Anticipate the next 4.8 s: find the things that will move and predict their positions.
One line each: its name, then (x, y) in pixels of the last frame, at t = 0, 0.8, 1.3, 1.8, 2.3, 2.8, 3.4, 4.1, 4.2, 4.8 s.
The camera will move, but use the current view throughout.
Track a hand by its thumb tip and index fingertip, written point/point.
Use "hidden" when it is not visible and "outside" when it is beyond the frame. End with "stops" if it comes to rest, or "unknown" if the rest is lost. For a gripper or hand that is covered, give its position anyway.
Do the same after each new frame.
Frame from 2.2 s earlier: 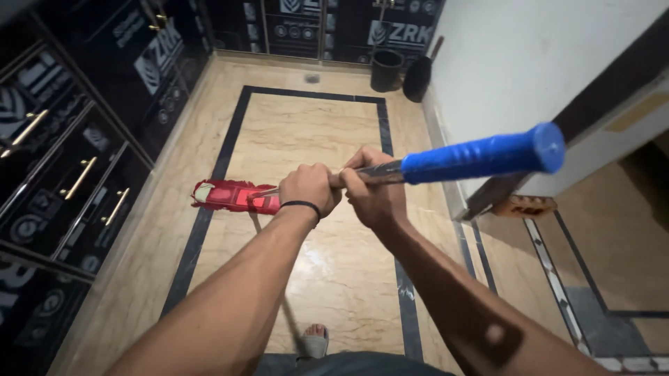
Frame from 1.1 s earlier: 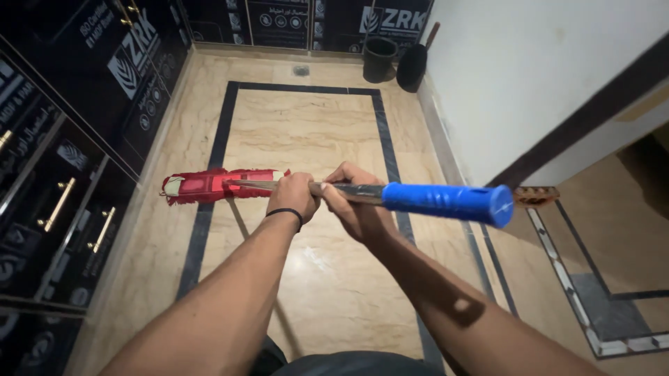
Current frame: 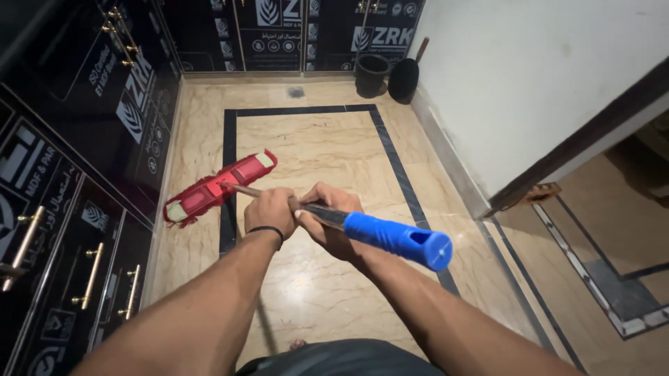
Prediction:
red flat mop with blue-grip metal handle: (294, 204) (314, 296) (329, 284) (331, 263) (330, 288) (323, 313) (330, 336) (312, 324) (301, 325) (262, 267)
left hand: (296, 204)/(294, 203) (310, 290)/(295, 291) (326, 280)/(316, 277) (327, 264)/(326, 260) (325, 282)/(323, 283) (308, 312)/(313, 280) (314, 296)/(313, 291) (308, 296)/(305, 288) (303, 295)/(302, 289) (268, 247)/(261, 245)
right hand: (297, 211)/(306, 207) (331, 283)/(338, 302) (353, 278)/(352, 292) (367, 249)/(358, 259) (373, 292)/(360, 292) (372, 350)/(356, 334) outside/(326, 357) (316, 359)/(309, 344) (303, 362)/(298, 345) (244, 288)/(245, 275)

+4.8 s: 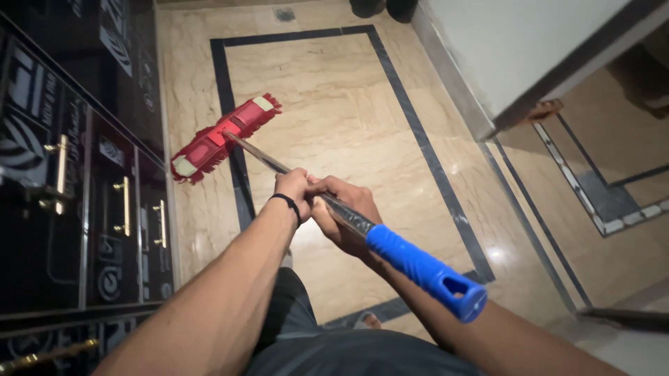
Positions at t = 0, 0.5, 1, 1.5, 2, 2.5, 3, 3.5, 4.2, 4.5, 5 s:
red flat mop with blue-grip metal handle: (311, 188) (258, 130) (271, 121) (315, 182) (358, 232) (342, 207) (291, 139) (256, 102) (297, 127) (357, 167) (416, 230)
left hand: (305, 173)/(298, 172) (264, 124)/(266, 126) (280, 122)/(286, 119) (318, 171)/(326, 170) (344, 208)/(353, 206) (337, 185)/(345, 182) (296, 134)/(306, 134) (267, 110)/(275, 109) (300, 127)/(307, 125) (350, 153)/(353, 154) (401, 198)/(398, 199)
right hand: (315, 200)/(312, 190) (245, 129)/(246, 118) (259, 113)/(259, 105) (328, 197)/(324, 188) (390, 268)/(388, 264) (363, 231)/(361, 228) (291, 137)/(290, 133) (239, 88)/(240, 83) (298, 130)/(298, 120) (374, 176)/(379, 179) (456, 246)/(461, 258)

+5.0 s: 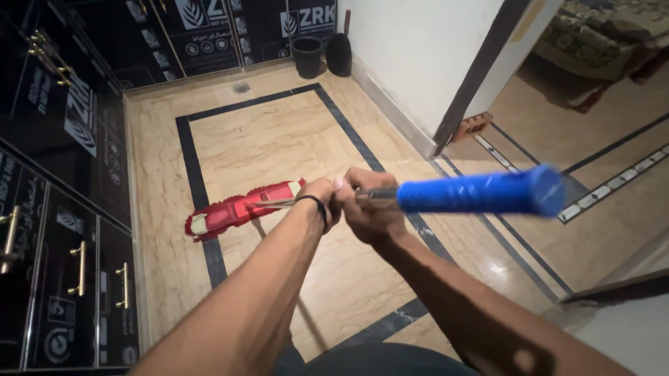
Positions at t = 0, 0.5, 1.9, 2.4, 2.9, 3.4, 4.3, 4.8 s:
red flat mop with blue-grip metal handle: (334, 198) (319, 190) (265, 146) (312, 173) (354, 174) (351, 156) (316, 96) (338, 107)
left hand: (334, 187)/(331, 188) (319, 185)/(323, 185) (274, 152)/(284, 153) (316, 175)/(326, 178) (342, 174)/(351, 177) (354, 154)/(362, 155) (318, 109)/(324, 111) (337, 122)/(339, 123)
right hand: (337, 181)/(351, 196) (320, 179)/(325, 185) (257, 135)/(259, 126) (318, 170)/(320, 160) (370, 170)/(369, 164) (364, 142)/(367, 141) (324, 70)/(324, 67) (353, 86)/(351, 79)

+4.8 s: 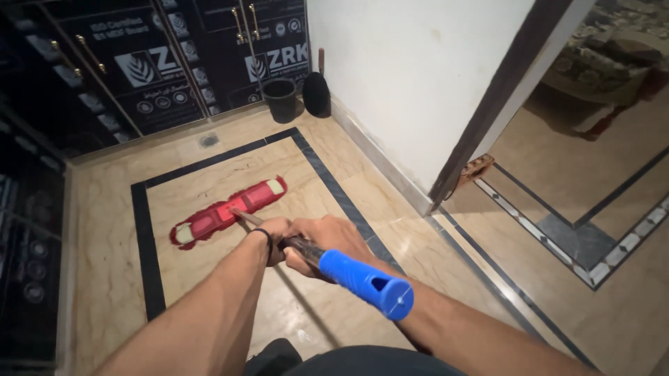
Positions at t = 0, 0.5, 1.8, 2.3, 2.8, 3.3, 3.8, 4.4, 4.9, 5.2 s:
red flat mop with blue-grip metal handle: (286, 240) (350, 291) (303, 232) (296, 203) (296, 216) (320, 219) (392, 220) (434, 227) (416, 206) (400, 191)
left hand: (296, 232)/(298, 234) (357, 263)/(359, 273) (323, 223)/(321, 227) (309, 201)/(311, 203) (308, 213)/(312, 215) (332, 211)/(334, 214) (391, 214)/(399, 218) (435, 222)/(434, 225) (406, 203)/(399, 203) (395, 192)/(395, 195)
right hand: (288, 257)/(288, 236) (373, 334)/(370, 310) (299, 253)/(305, 235) (292, 212)/(295, 196) (293, 228)/(296, 211) (328, 234)/(328, 211) (417, 231)/(416, 221) (468, 248)/(461, 229) (450, 214)/(441, 203) (431, 193)/(424, 182)

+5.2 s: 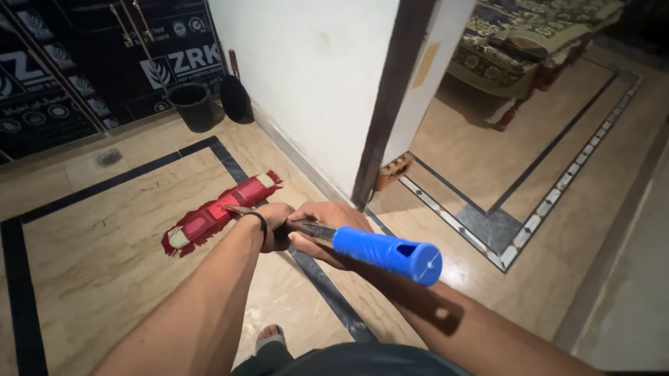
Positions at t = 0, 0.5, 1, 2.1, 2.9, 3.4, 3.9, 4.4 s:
red flat mop with blue-grip metal handle: (287, 225) (256, 183) (249, 178) (376, 229) (377, 229) (345, 198) (291, 148) (268, 134)
left hand: (298, 217)/(297, 221) (268, 185)/(272, 189) (261, 183)/(267, 187) (365, 224)/(363, 225) (367, 217)/(365, 219) (340, 198)/(341, 199) (293, 155)/(297, 157) (276, 144)/(280, 148)
right hand: (294, 241)/(295, 222) (249, 182)/(253, 168) (238, 173)/(240, 160) (402, 237)/(401, 230) (401, 238)/(393, 226) (359, 199)/(357, 189) (292, 135)/(291, 131) (261, 118)/(264, 114)

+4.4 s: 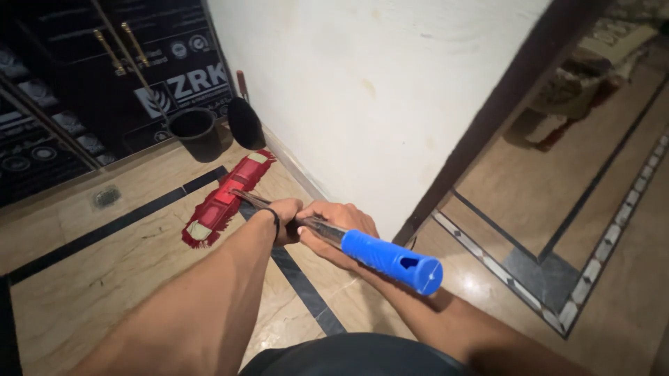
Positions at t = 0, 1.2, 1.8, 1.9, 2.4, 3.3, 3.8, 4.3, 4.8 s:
red flat mop with blue-grip metal handle: (299, 218) (513, 354) outside outside outside (492, 329) (432, 276) (400, 258) (386, 252)
left hand: (303, 211)/(308, 215) (465, 305)/(466, 315) (534, 339)/(531, 346) (538, 353)/(532, 359) (529, 358)/(537, 375) (461, 290)/(465, 300) (416, 250)/(423, 259) (392, 238)/(392, 245) (378, 230)/(377, 237)
right hand: (301, 232)/(301, 219) outside outside outside outside (565, 361)/(555, 360) (475, 291)/(471, 292) (432, 263)/(428, 264) (411, 262)/(407, 264)

